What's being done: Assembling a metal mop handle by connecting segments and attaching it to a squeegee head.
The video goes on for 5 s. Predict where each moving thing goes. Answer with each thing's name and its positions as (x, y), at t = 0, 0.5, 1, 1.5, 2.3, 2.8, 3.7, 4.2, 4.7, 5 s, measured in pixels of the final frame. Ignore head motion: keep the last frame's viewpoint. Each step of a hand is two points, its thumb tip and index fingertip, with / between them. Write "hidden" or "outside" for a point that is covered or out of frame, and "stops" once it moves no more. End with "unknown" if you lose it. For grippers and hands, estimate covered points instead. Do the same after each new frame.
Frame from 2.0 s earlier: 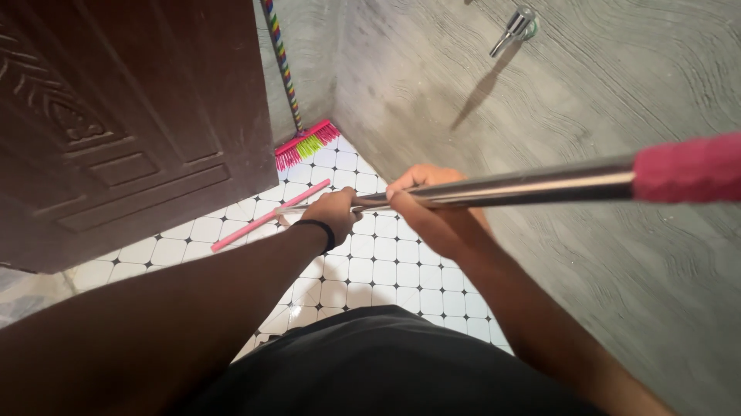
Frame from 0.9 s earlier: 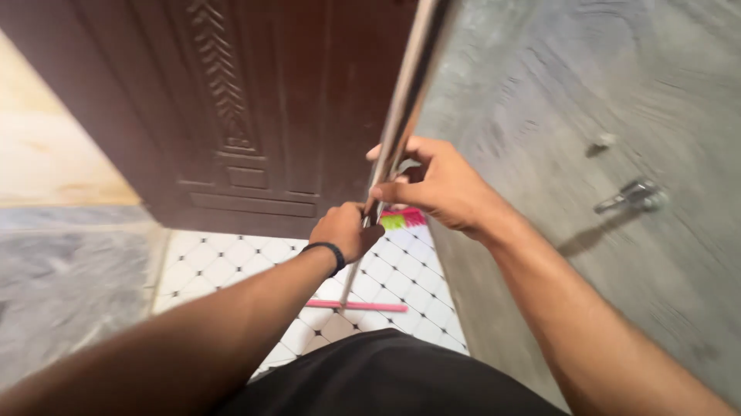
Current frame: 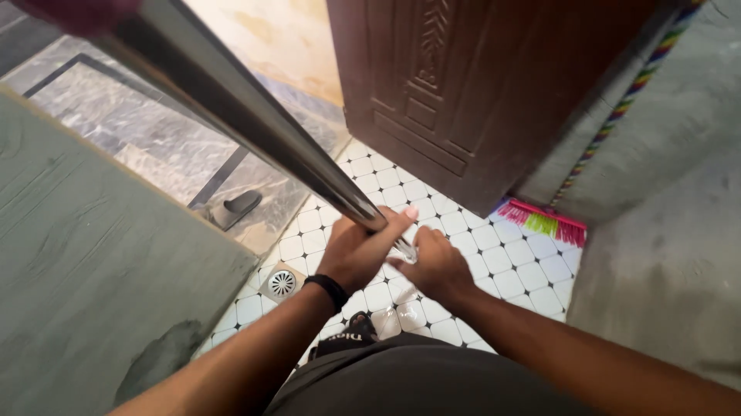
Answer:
pink floor squeegee with metal handle: (366, 215) (353, 221) (339, 256) (291, 220) (315, 231) (343, 251) (295, 251) (324, 236) (299, 254) (264, 262)
left hand: (410, 216)/(402, 246) (395, 226)/(390, 227) (361, 243)/(358, 244) (322, 202)/(323, 220) (344, 240)/(343, 237) (369, 264)/(370, 263) (316, 253)/(307, 275) (360, 241)/(353, 244) (332, 249)/(327, 259) (294, 257)/(291, 262)
right hand: (388, 268)/(414, 253) (385, 241)/(376, 219) (375, 254)/(383, 256) (336, 261)/(351, 256) (354, 258)/(360, 255) (390, 277)/(399, 276) (347, 289)/(355, 279) (372, 260)/(362, 254) (354, 273)/(358, 266) (321, 286)/(332, 285)

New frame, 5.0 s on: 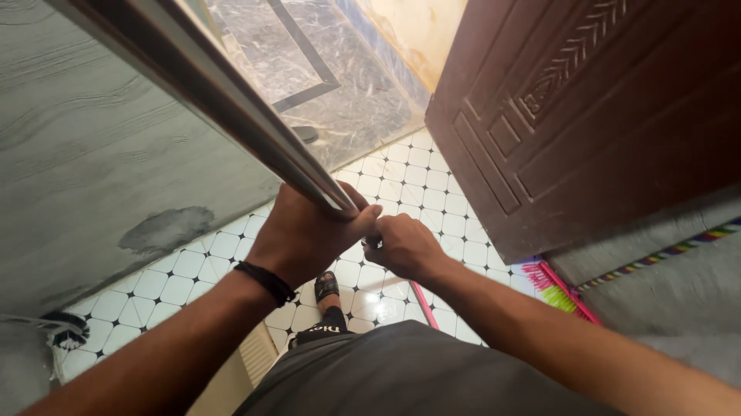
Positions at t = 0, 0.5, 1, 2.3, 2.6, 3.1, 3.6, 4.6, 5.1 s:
pink floor squeegee with metal handle: (336, 202) (366, 180) (370, 214) (381, 188) (381, 210) (375, 184) (374, 170) (363, 206) (409, 194)
left hand: (374, 214)/(367, 216) (400, 193)/(397, 190) (402, 227)/(399, 216) (420, 207)/(410, 205) (419, 224)/(408, 218) (416, 196)/(395, 200) (413, 179)/(400, 177) (402, 213)/(386, 208) (447, 209)/(444, 208)
right hand: (369, 250)/(378, 255) (390, 230)/(401, 232) (400, 240)/(408, 226) (412, 222)/(408, 214) (415, 229)/(405, 223) (401, 233)/(386, 224) (395, 224)/(405, 222) (404, 231)/(390, 202) (416, 223)/(405, 204)

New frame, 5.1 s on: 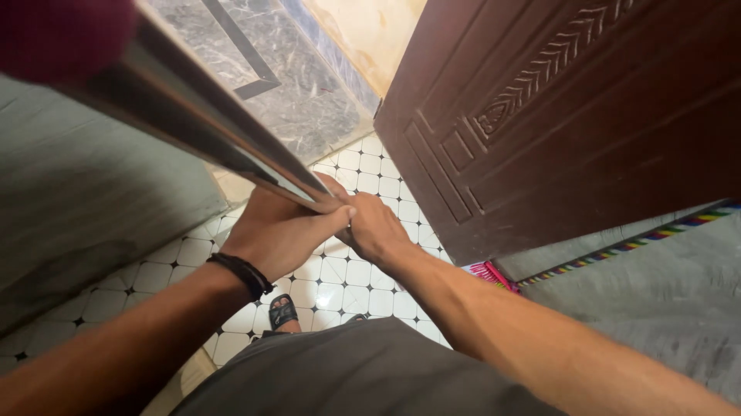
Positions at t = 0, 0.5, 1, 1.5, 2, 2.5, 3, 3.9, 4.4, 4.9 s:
pink floor squeegee with metal handle: (320, 198) (302, 206) (292, 207) (299, 205) (330, 194) (308, 185) (274, 167) (290, 157) (326, 180) (294, 192)
left hand: (348, 213)/(347, 212) (326, 220)/(327, 217) (320, 220)/(306, 218) (332, 214)/(325, 217) (356, 210)/(351, 200) (341, 205)/(329, 197) (307, 183)/(300, 180) (317, 182)/(313, 170) (353, 206)/(346, 191) (322, 214)/(309, 194)
right hand: (334, 227)/(325, 208) (340, 213)/(337, 207) (320, 228)/(330, 217) (326, 227)/(328, 222) (353, 210)/(358, 213) (338, 218)/(336, 214) (303, 208)/(321, 206) (314, 201)/(330, 204) (347, 211)/(350, 208) (324, 223)/(325, 218)

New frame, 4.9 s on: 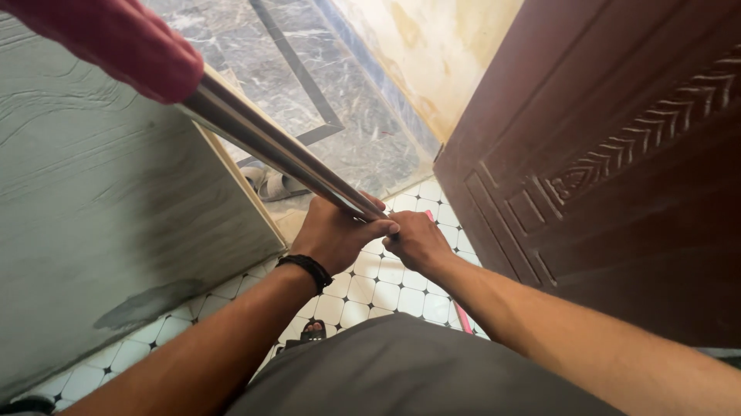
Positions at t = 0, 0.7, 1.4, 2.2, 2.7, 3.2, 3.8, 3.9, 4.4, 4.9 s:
pink floor squeegee with metal handle: (365, 209) (331, 222) (331, 209) (366, 205) (346, 214) (308, 222) (309, 198) (323, 198) (365, 179) (380, 189)
left hand: (393, 229)/(381, 210) (361, 238)/(342, 222) (360, 218)/(343, 220) (394, 221)/(388, 212) (376, 227)/(366, 217) (339, 231)/(330, 225) (342, 209)/(330, 200) (356, 210)/(344, 203) (402, 195)/(390, 188) (410, 211)/(398, 198)
right hand: (388, 240)/(389, 236) (358, 247)/(357, 239) (349, 240)/(342, 243) (390, 235)/(391, 231) (379, 239)/(377, 235) (342, 244)/(337, 237) (340, 222)/(347, 229) (349, 226)/(350, 230) (387, 213)/(385, 211) (397, 223)/(394, 219)

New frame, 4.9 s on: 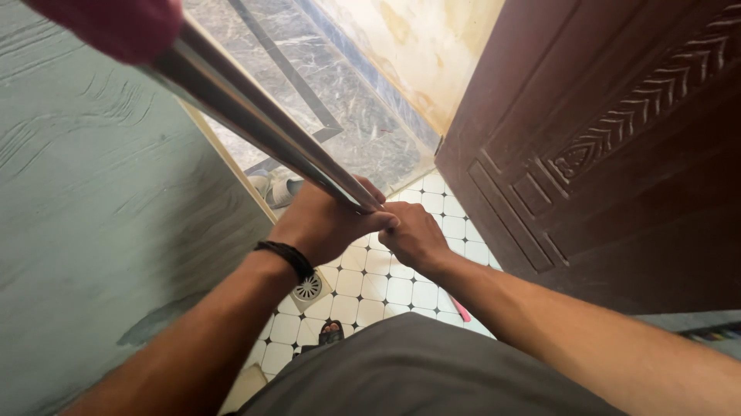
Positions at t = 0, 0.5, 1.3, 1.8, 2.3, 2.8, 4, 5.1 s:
pink floor squeegee with metal handle: (361, 199) (324, 222) (335, 206) (366, 219) (353, 230) (350, 209) (369, 213) (298, 199)
left hand: (391, 222)/(378, 209) (356, 240)/(342, 233) (362, 227)/(354, 218) (392, 243)/(380, 230) (385, 246)/(369, 236) (386, 216)/(362, 224) (402, 237)/(390, 227) (328, 213)/(308, 212)
right hand: (384, 232)/(381, 227) (355, 248)/(350, 245) (361, 236)/(359, 238) (384, 244)/(389, 248) (378, 259)/(380, 259) (371, 244)/(369, 241) (395, 246)/(391, 240) (337, 241)/(332, 242)

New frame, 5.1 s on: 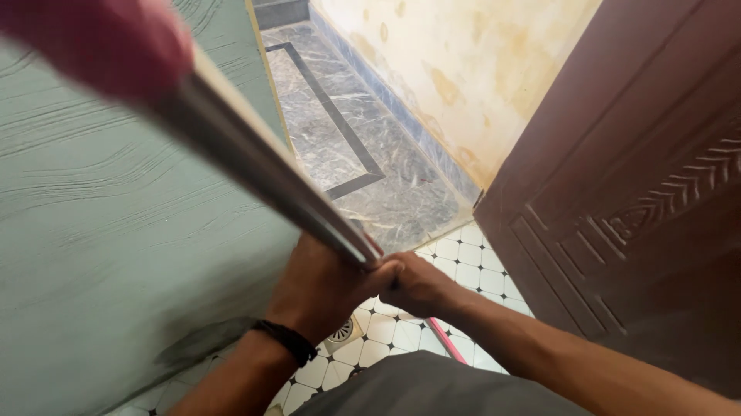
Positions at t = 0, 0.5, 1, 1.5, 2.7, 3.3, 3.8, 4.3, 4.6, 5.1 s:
pink floor squeegee with metal handle: (359, 251) (414, 231) (454, 248) (438, 271) (447, 267) (454, 265) (436, 251) (464, 250) (504, 243) (538, 253)
left hand: (394, 273)/(374, 268) (449, 255)/(422, 251) (495, 280)/(479, 278) (477, 298)/(457, 298) (494, 305)/(466, 310) (505, 309)/(481, 309) (478, 286)/(459, 290) (509, 282)/(483, 272) (540, 272)/(503, 257) (549, 267)/(539, 233)
right hand: (385, 293)/(381, 293) (413, 282)/(414, 277) (458, 292)/(463, 291) (452, 316)/(458, 308) (449, 323)/(458, 316) (463, 318)/(467, 310) (438, 310)/(443, 305) (447, 308)/(444, 298) (447, 300)/(468, 292) (486, 279)/(507, 259)

